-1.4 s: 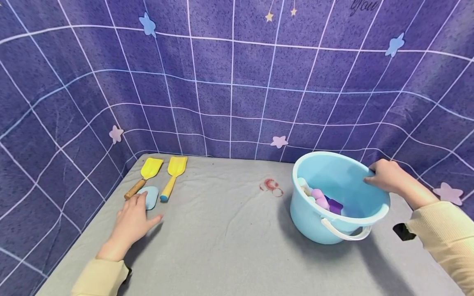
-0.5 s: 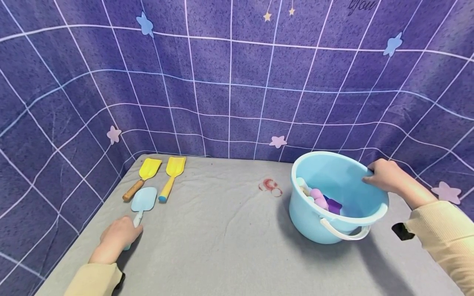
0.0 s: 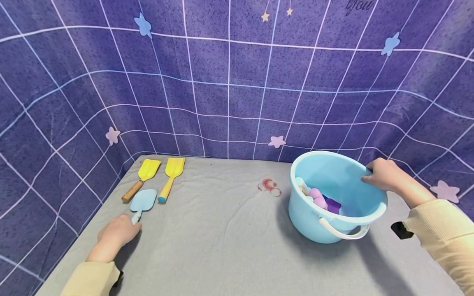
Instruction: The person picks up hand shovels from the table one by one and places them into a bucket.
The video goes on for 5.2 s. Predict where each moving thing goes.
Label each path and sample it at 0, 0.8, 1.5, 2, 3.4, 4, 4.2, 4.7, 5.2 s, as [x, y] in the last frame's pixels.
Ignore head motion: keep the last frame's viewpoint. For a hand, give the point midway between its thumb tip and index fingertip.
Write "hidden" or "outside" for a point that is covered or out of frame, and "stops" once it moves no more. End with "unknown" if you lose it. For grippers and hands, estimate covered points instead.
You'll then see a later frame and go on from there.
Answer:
light blue shovel with white handle: [140, 209] [138, 204] [140, 183] [154, 169] [205, 145] [236, 139] [247, 139] [274, 145] [296, 157]
left hand: [127, 225] [121, 214] [122, 198] [136, 182] [183, 150] [212, 142] [223, 141] [251, 145] [274, 155]

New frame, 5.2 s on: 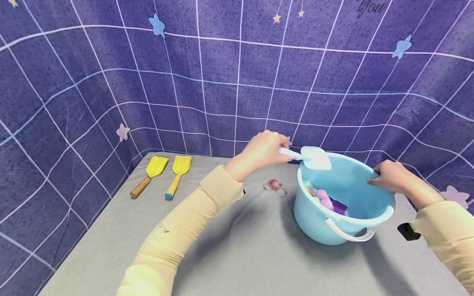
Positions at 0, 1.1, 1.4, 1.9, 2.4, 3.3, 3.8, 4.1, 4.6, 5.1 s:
light blue shovel with white handle: [304, 157] [323, 176] [326, 180] [330, 188] [332, 191] [333, 194] [331, 192] stops
left hand: [282, 155] [310, 174] [314, 177] [320, 182] [322, 184] [322, 185] [320, 175] [319, 173] [305, 168] [276, 159]

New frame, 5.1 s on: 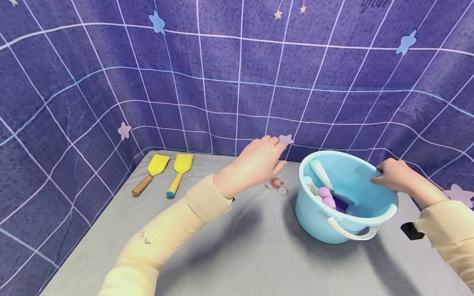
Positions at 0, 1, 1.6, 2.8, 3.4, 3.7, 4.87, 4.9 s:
left hand: [278, 157] [216, 158] [186, 173] [173, 182] [172, 182] [172, 182] [167, 175] [167, 175]

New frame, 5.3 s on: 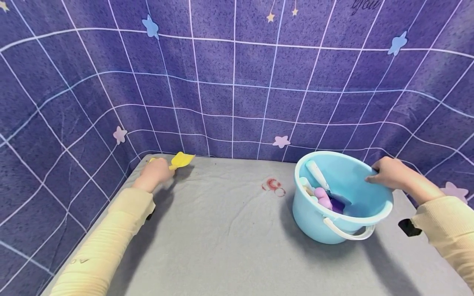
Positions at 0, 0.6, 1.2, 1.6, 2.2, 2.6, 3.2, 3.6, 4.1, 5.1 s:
yellow shovel with blue-tipped yellow handle: [174, 166] [180, 154] [194, 148] [211, 144] [235, 137] [252, 135] [281, 139] [297, 149] [310, 164] [323, 182]
left hand: [164, 171] [166, 161] [177, 154] [193, 150] [216, 141] [232, 140] [260, 142] [276, 148] [293, 161] [310, 175]

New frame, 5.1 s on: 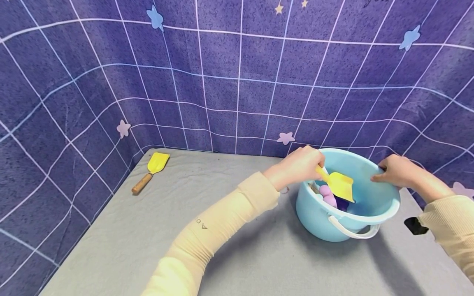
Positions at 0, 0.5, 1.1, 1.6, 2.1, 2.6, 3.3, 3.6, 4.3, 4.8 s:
yellow shovel with blue-tipped yellow handle: [329, 180] [332, 182] [334, 186] [334, 187] [337, 197] stops
left hand: [316, 173] [322, 177] [324, 181] [323, 182] [322, 180] [326, 179] [325, 176] [321, 178] [286, 170] [254, 172]

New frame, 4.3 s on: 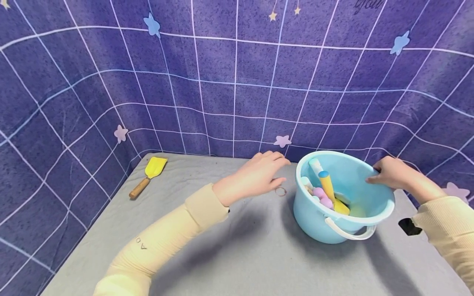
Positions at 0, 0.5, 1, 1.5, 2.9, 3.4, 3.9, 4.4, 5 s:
left hand: [283, 172] [251, 175] [219, 175] [188, 169] [134, 186] [132, 193] [132, 192] [138, 184] [141, 178]

